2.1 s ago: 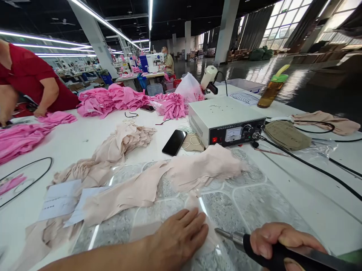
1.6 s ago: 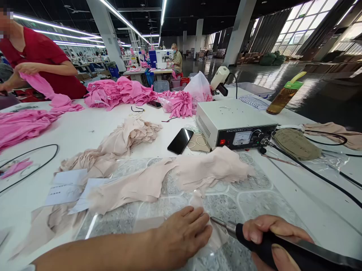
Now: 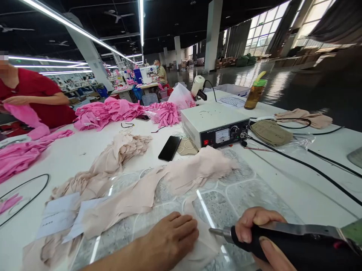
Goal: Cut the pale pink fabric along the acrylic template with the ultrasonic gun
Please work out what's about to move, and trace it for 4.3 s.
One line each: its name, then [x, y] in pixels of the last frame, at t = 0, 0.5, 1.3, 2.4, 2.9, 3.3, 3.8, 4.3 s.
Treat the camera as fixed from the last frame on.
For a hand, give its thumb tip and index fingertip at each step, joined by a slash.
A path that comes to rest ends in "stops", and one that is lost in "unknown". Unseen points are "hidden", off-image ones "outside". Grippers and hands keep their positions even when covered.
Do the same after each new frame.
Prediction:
black ultrasonic cutting gun: [291, 245] [296, 247] [284, 239] [273, 234] [269, 234] [266, 234] [263, 234] [275, 233]
single pale pink fabric piece: [199, 248] [200, 249] [204, 248] [204, 247] [195, 256] [198, 256] [192, 255] [193, 252]
left hand: [194, 240]/[198, 237] [193, 244]/[203, 238] [194, 250]/[203, 238] [195, 250]/[202, 240] [185, 260]/[189, 253] [184, 263]/[192, 254] [182, 248]/[187, 243] [194, 235]/[204, 230]
right hand: [258, 228]/[259, 228] [258, 228]/[260, 228] [249, 222]/[252, 221] [252, 224]/[251, 221] unknown

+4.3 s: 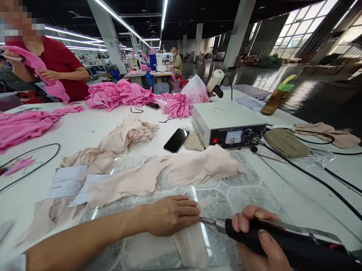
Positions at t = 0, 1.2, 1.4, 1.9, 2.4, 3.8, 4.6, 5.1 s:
black ultrasonic cutting gun: [280, 240] [280, 230] [278, 229] [274, 226] [267, 227] [254, 225] [251, 229] [260, 238]
left hand: [190, 224]/[201, 222] [191, 223]/[194, 223] [192, 223]/[194, 223] [192, 223]/[193, 224] [190, 223]/[191, 225] stops
right hand: [263, 225]/[259, 220] [257, 214]/[260, 209] [257, 214]/[258, 209] [256, 211]/[258, 207] [260, 215]/[261, 213] [251, 215]/[252, 215] [250, 220]/[249, 218] [259, 227]/[258, 225]

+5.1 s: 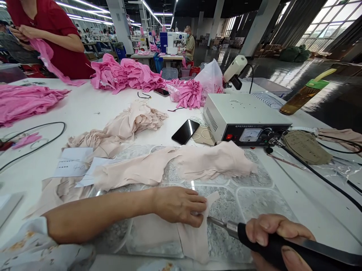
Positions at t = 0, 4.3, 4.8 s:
black ultrasonic cutting gun: [286, 251] hidden outside
single pale pink fabric piece: [187, 236] [186, 212] [167, 230]
left hand: [196, 217]/[194, 220] [166, 233]/[172, 247] [210, 230]/[208, 211]

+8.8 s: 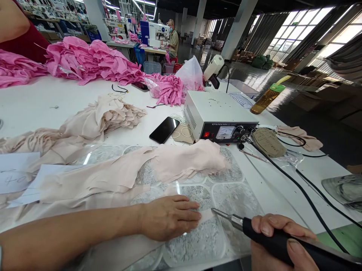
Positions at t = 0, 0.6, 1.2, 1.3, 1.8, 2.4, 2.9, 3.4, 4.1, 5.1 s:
black ultrasonic cutting gun: [286, 245] [275, 247] [282, 260] [281, 261] [278, 262] [299, 266] [306, 268] [297, 260] [311, 256] [300, 250]
single pale pink fabric piece: [130, 248] [127, 250] [127, 251] [126, 252] [126, 252] [127, 251] [140, 239] [144, 235] [149, 227] [149, 223]
left hand: [192, 231]/[197, 227] [191, 230]/[197, 227] [191, 231]/[197, 227] [191, 231]/[197, 227] [191, 232]/[198, 229] [194, 231]/[197, 227] [186, 221]/[192, 215] [185, 224]/[194, 222] [186, 221]/[186, 218] [185, 221]/[180, 218]
right hand: [291, 239]/[293, 238] [277, 238]/[275, 236] [293, 253]/[285, 250] [290, 254]/[280, 247] [284, 254]/[281, 253] [289, 250]/[291, 247] [292, 250]/[295, 244] [286, 243]/[289, 238] [285, 232]/[283, 224] [294, 235]/[291, 227]

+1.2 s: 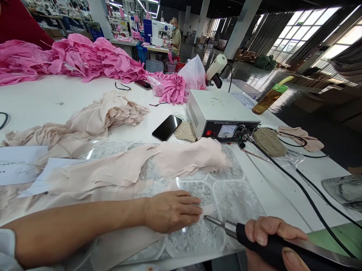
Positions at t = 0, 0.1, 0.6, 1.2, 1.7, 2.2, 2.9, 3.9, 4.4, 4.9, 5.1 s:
black ultrasonic cutting gun: [280, 249] [279, 250] [276, 250] [296, 255] [302, 256] [294, 250] [308, 246] [297, 240] [275, 247] [268, 244] [265, 248]
single pale pink fabric piece: [131, 241] [131, 242] [130, 242] [131, 241] [144, 230] [147, 226] [152, 219] [152, 216] [149, 219] [150, 220] [151, 222]
left hand: [193, 224]/[198, 221] [193, 224]/[198, 221] [192, 224]/[199, 222] [195, 224]/[198, 221] [187, 214]/[194, 209] [187, 217]/[196, 216] [188, 215]/[188, 212] [186, 214]/[182, 212] stops
right hand: [291, 242]/[283, 240] [287, 242]/[278, 237] [282, 244]/[279, 242] [287, 241]/[288, 238] [290, 241]/[293, 235] [284, 234]/[287, 230] [284, 224]/[282, 217] [292, 226]/[290, 219] [276, 237]/[272, 229] [270, 233]/[269, 234] [273, 241]/[268, 237]

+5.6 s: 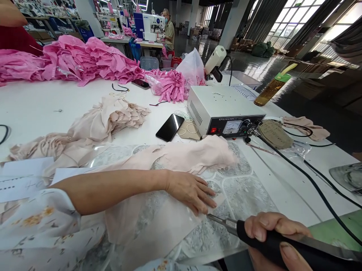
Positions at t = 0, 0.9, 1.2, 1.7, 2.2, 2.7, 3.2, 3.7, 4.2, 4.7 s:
black ultrasonic cutting gun: [283, 246] [288, 254] [308, 242] outside [349, 256] [336, 243] [324, 230] [317, 227] [309, 223] [311, 224]
single pale pink fabric piece: [165, 227] [167, 228] [164, 237] [205, 228] [214, 231] [217, 230] [213, 226] [210, 223] stops
left hand: [197, 215]/[195, 215] [198, 215]/[195, 213] [196, 218]/[193, 216] [197, 242]/[201, 232] [198, 235]/[208, 220] [203, 228]/[210, 218] [204, 214]/[208, 212] stops
right hand: [287, 240]/[282, 237] [301, 250]/[292, 244] [289, 226]/[290, 220] outside/[326, 264] [316, 233]/[306, 223] [307, 223]/[300, 215] [293, 209]/[288, 203] [292, 208]/[285, 201] [292, 209]/[286, 202] [296, 210]/[294, 204]

